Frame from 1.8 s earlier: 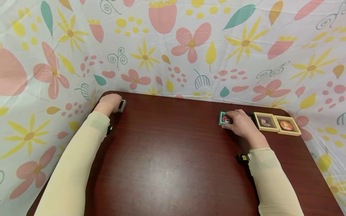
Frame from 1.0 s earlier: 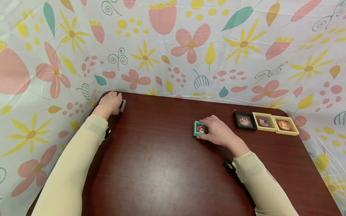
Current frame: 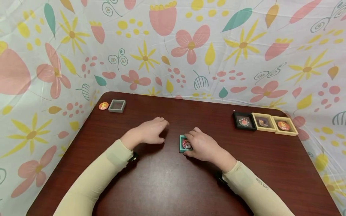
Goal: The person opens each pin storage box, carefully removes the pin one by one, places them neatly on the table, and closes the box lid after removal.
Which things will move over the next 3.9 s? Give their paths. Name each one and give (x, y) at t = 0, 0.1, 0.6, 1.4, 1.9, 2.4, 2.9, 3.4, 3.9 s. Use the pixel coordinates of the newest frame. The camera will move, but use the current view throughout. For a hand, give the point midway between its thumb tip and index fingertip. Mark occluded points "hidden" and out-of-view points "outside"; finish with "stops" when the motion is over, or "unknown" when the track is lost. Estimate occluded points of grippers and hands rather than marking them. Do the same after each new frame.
teal pin storage box: (187, 144) (187, 144) (184, 148) stops
round red and white pin: (186, 144) (186, 144) (185, 148) (184, 150) stops
left hand: (171, 132) (174, 137) (182, 147) (184, 152) (185, 153) (186, 153) (186, 151) (188, 146) (188, 144)
right hand: (191, 145) (190, 145) (191, 149) (191, 151) (191, 152) (191, 148) (193, 144) (194, 140) (194, 135)

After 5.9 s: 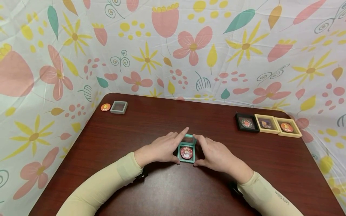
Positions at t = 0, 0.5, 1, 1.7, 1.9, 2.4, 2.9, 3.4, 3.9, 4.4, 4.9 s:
round red and white pin: (187, 154) (187, 154) (187, 154) (188, 154) (189, 154) (189, 153) (190, 154) (188, 155) (184, 148) (170, 128) (147, 112)
left hand: (190, 145) (190, 145) (187, 138) (192, 155) (192, 157) (192, 158) (193, 157) (192, 156) (192, 149) (179, 129) (155, 113)

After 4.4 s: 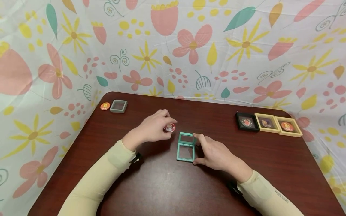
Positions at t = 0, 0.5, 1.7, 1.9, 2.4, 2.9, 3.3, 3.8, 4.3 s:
round red and white pin: (170, 127) (147, 111) (135, 108) (135, 108) (134, 108) stops
left hand: (178, 128) (154, 112) (140, 109) (140, 109) (140, 108) (145, 109) (162, 115) (184, 124) (189, 135)

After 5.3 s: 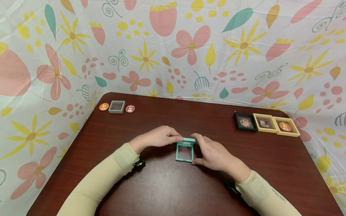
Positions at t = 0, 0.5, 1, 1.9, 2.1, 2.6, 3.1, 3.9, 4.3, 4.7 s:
left hand: (188, 141) (186, 149) (185, 155) (183, 159) (183, 159) (187, 153) stops
right hand: (197, 149) (198, 154) (198, 156) (198, 158) (198, 157) (198, 158) (203, 146) (247, 119) stops

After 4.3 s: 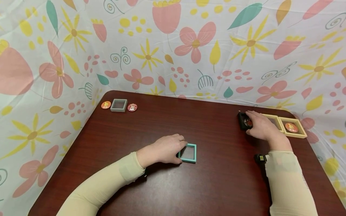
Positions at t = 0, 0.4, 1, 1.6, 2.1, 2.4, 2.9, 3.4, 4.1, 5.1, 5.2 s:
teal pin storage box: (188, 153) (188, 153) (186, 151) (160, 117) (147, 108) stops
black storage box with pin: (247, 121) (247, 121) (247, 121) (247, 121) (247, 121) (247, 121) (246, 121) (227, 123) (193, 144) (185, 155) (185, 155)
left hand: (188, 155) (188, 155) (188, 149) (163, 117) (151, 107) stops

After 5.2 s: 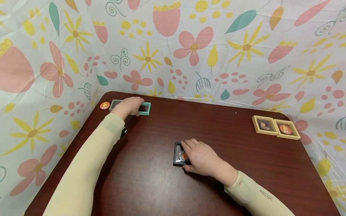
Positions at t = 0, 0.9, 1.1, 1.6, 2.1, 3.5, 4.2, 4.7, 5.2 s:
left hand: (147, 109) (169, 124) (174, 137) (185, 155) (185, 155) (183, 158) (183, 156) (183, 157) (186, 152)
right hand: (189, 154) (189, 155) (190, 155) (192, 157) (194, 157) (195, 158) (195, 153) (197, 148) (198, 143)

